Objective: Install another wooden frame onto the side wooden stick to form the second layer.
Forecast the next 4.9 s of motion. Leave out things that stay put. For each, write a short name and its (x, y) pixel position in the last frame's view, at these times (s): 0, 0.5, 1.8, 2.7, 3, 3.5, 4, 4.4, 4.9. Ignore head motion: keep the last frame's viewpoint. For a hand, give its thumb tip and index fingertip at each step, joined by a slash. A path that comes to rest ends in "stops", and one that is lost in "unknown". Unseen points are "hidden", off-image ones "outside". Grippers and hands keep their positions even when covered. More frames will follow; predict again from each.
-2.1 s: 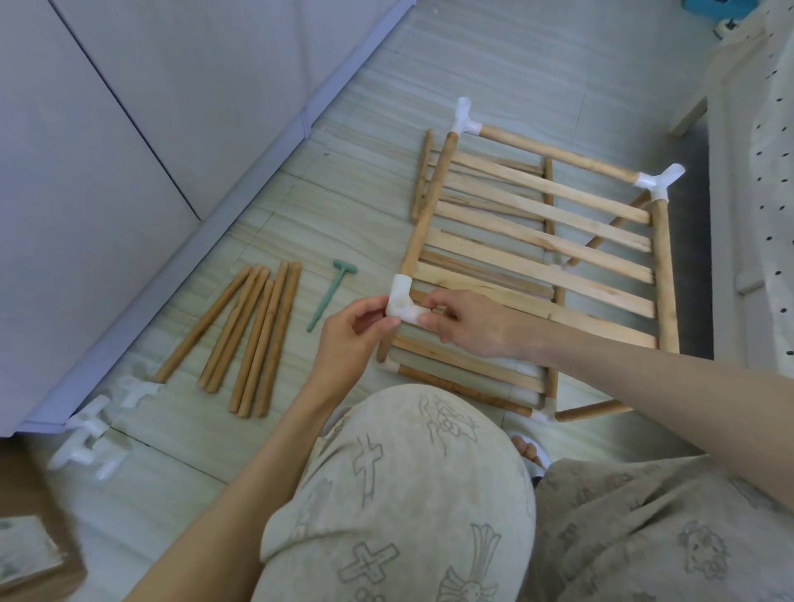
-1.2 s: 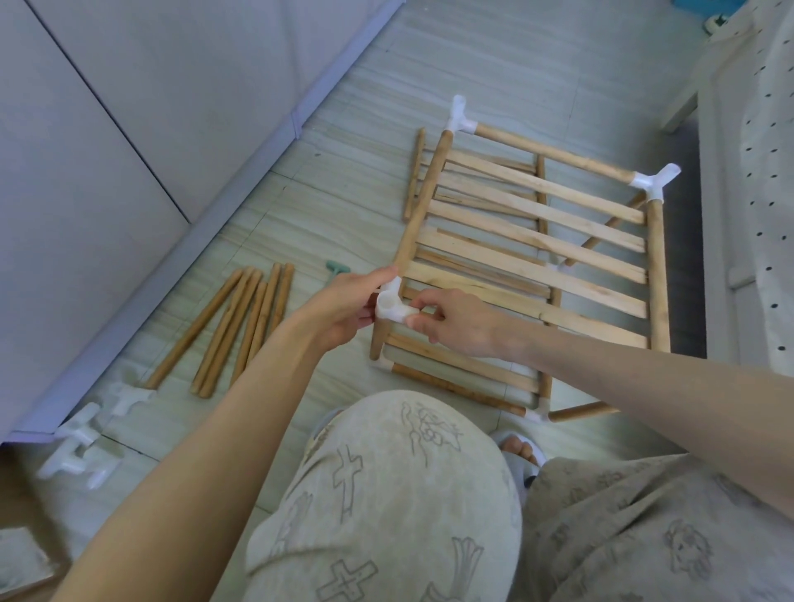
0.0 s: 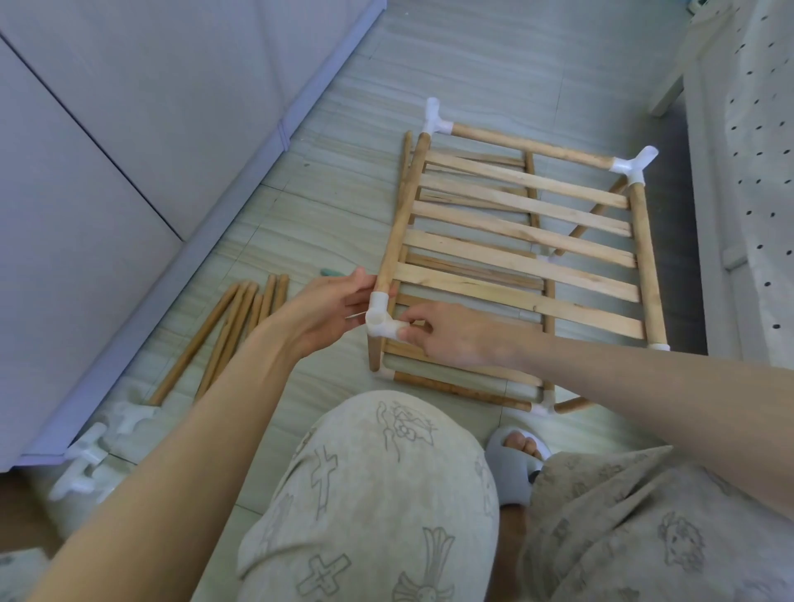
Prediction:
wooden slatted rack with white connectors: (521, 251) (519, 246) (528, 216) (536, 215) (536, 216) (536, 213) (533, 224) (534, 222) (538, 208)
left hand: (367, 270)/(392, 284) (387, 267)/(404, 288) (539, 306)/(512, 295) (582, 323)/(541, 307) (583, 323)/(543, 307) (593, 322)/(549, 309) (592, 328)/(548, 315) (592, 328)/(548, 317) (626, 346)/(587, 307)
right hand: (399, 323)/(396, 328) (378, 323)/(389, 315) (644, 298)/(600, 294) (653, 293)/(635, 298) (650, 290)/(638, 300) (619, 274)/(634, 296) (611, 288)/(643, 306) (613, 279)/(634, 302) (657, 233)/(633, 251)

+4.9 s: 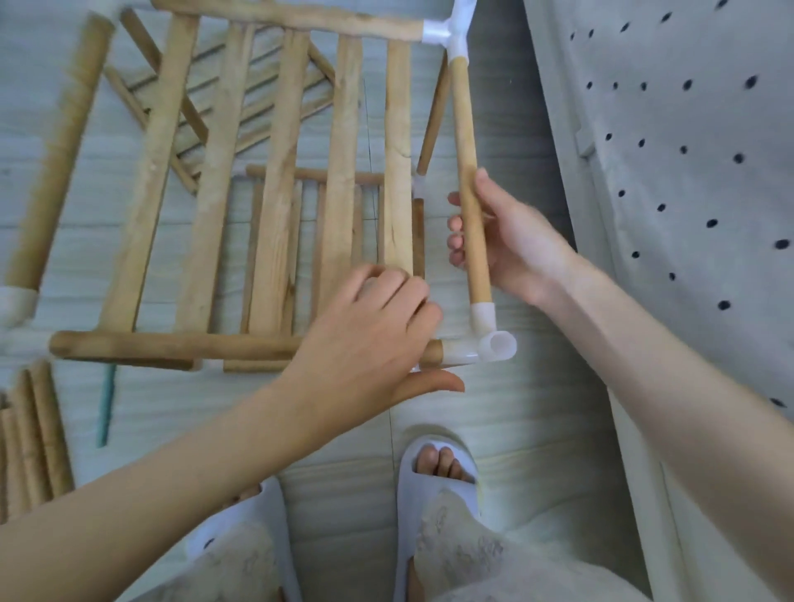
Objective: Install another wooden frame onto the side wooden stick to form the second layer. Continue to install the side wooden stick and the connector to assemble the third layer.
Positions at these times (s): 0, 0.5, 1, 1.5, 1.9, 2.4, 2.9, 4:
wooden slatted rack with white connectors: (279, 192) (284, 193) (286, 186) (290, 191) (291, 186) (309, 188) (307, 182) (329, 186)
left hand: (461, 372)/(406, 318) (471, 369)/(406, 319) (416, 377)/(382, 330) (355, 358)/(312, 338) (366, 339)/(320, 329) (10, 237)/(16, 221) (65, 272)/(48, 214) outside
right hand: (472, 170)/(447, 207) (479, 172)/(464, 205) (477, 254)/(449, 270) (479, 266)/(454, 279) (481, 261)/(460, 250) (457, 233)/(456, 235) (476, 209)/(475, 203) (36, 530)/(18, 486)

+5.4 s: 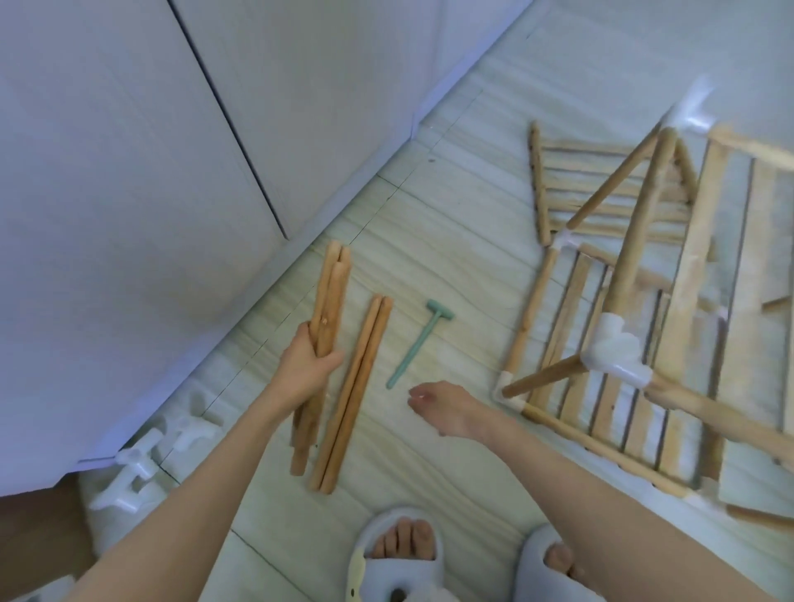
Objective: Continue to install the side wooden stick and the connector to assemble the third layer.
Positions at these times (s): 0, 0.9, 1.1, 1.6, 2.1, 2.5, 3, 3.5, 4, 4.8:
round wooden sticks: (318, 354) (533, 362) (557, 362) (557, 364) (561, 367) (551, 368) outside outside (769, 429) (718, 433)
left hand: (341, 348)/(330, 329) (582, 368)/(585, 337) (609, 357)/(619, 324) (612, 358)/(610, 325) (617, 360)/(614, 326) (606, 358)/(612, 329) unknown
right hand: (410, 394)/(411, 394) outside outside outside outside (782, 221)/outside outside outside outside outside

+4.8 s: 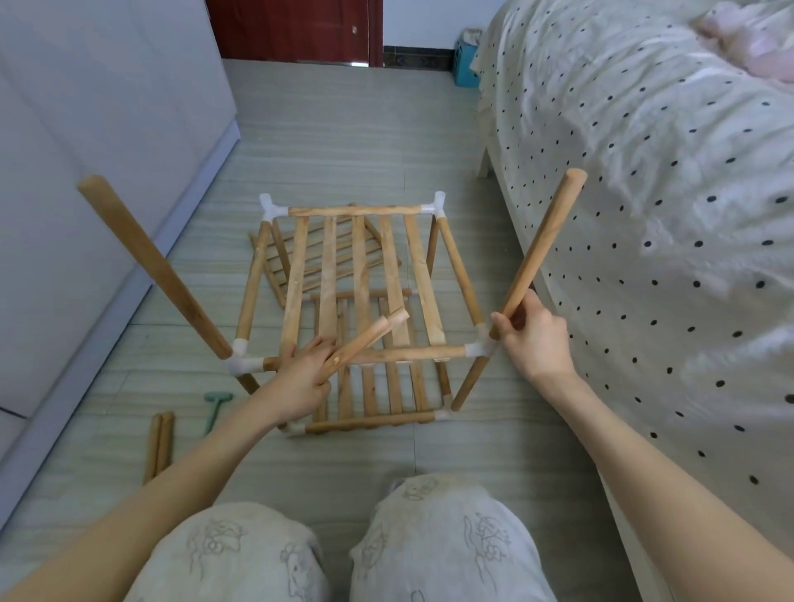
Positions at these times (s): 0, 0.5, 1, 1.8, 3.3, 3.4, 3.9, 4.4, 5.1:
wooden slatted rack with white connectors: (360, 304) (360, 306) (326, 298) (380, 292) (361, 291) (364, 291) (360, 295) (360, 295) (357, 282)
round wooden stick: (537, 252) (510, 280) (216, 126) stops
round wooden stick: hidden hidden hidden hidden (470, 276) (497, 259) (534, 293) (489, 308) (327, 290)
round wooden sticks: (329, 369) (312, 345) (245, 383) (174, 389) (273, 378) (279, 386) (299, 402) (298, 403) (286, 395)
left hand: (322, 373)/(344, 341) (310, 357)/(319, 314) (264, 402)/(276, 363) (214, 383)/(221, 367) (286, 367)/(319, 310) (296, 372)/(333, 317) (307, 389)/(359, 340) (308, 390)/(360, 339) (272, 410)/(284, 351)
right hand: (495, 312)/(507, 310) (465, 342)/(479, 345) (369, 382)/(359, 350) (346, 373)/(344, 344) (438, 288)/(442, 299) (459, 272)/(463, 294) (491, 302)/(494, 321) (454, 333)/(462, 336) (340, 348)/(336, 335)

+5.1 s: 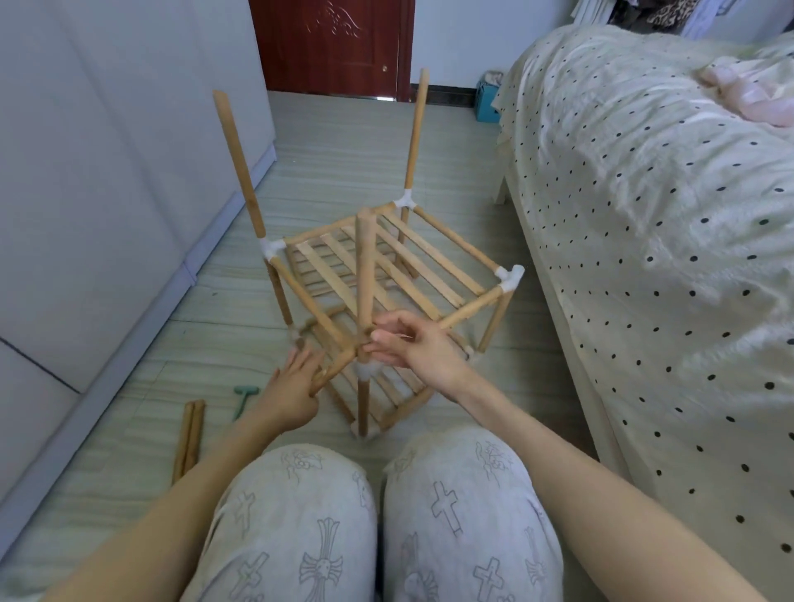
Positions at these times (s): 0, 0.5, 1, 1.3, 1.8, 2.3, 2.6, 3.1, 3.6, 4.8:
wooden slatted rack with white connectors: (387, 283) (369, 288) (378, 308) stops
round wooden stick: (366, 283) (225, 271) stops
round wooden sticks: (316, 382) (261, 417) (330, 364) (359, 342) (435, 284) (534, 250) (560, 276) (531, 284) (533, 280) (530, 225)
left hand: (305, 394)/(317, 343) (261, 420)/(296, 394) (342, 363)/(357, 337) (378, 348)/(388, 331) (349, 393)/(350, 343) stops
right hand: (374, 335)/(370, 324) (408, 341)/(399, 316) (375, 358)/(367, 341) (368, 294)/(372, 308) (430, 246)/(439, 265) (509, 252)/(516, 282) (533, 275)/(538, 305) (500, 305)/(513, 317) (499, 346)/(503, 325) (571, 221)/(570, 216)

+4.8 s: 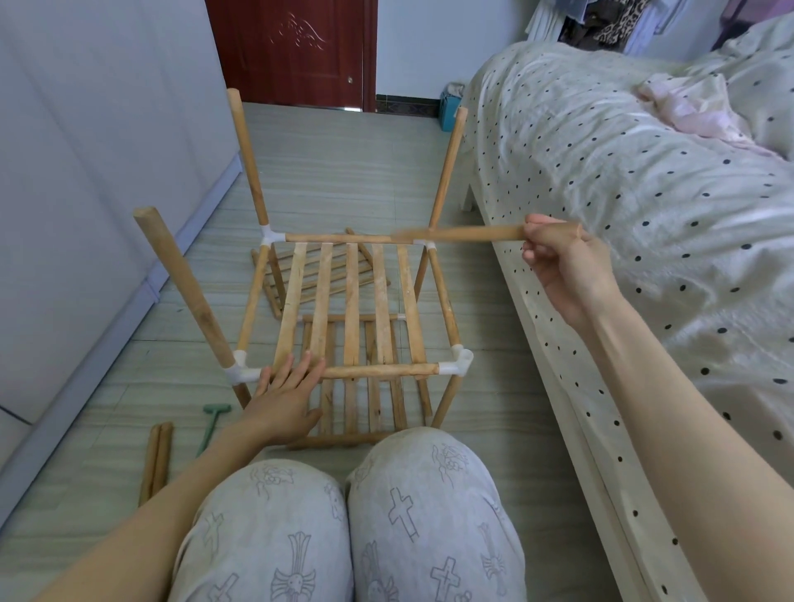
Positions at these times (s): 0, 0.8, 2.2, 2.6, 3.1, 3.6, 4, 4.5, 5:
wooden slatted rack with white connectors: (351, 319) (351, 319) (352, 320) (361, 315) (395, 298) (403, 316) stops
round wooden sticks: (490, 232) (526, 282) (496, 287) stops
white plastic corner connector: hidden hidden hidden hidden hidden outside outside outside (89, 361)
left hand: (321, 404)/(320, 352) (322, 404)/(318, 351) (274, 401)/(293, 373) (262, 389)/(227, 344) (297, 358)/(278, 318) (212, 441)/(216, 419) outside/(4, 594) outside (111, 347)/(95, 365)
right hand: (527, 228)/(526, 223) (549, 205)/(553, 246) (453, 370)/(447, 385) (348, 367)/(346, 346) (388, 333)/(380, 318) (276, 384)/(279, 373) (131, 530)/(130, 507) (177, 526)/(179, 507) (184, 344)/(192, 354)

